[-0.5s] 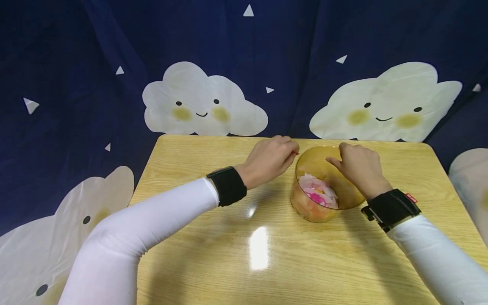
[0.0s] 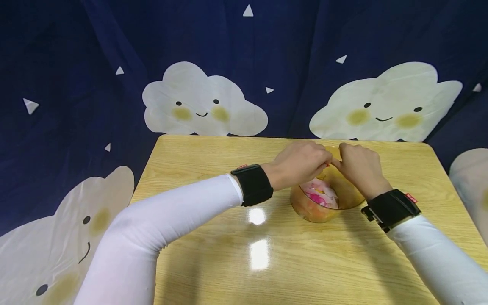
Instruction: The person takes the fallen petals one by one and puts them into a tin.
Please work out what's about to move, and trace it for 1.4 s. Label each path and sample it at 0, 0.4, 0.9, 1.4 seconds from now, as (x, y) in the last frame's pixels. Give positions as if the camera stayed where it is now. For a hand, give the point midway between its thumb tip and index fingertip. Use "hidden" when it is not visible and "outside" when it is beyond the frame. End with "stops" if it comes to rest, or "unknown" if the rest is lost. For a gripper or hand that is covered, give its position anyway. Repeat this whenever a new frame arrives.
small pink petal: (327, 164) (323, 176) hidden hidden
left hand: (328, 164) (321, 174) (315, 178) (311, 165)

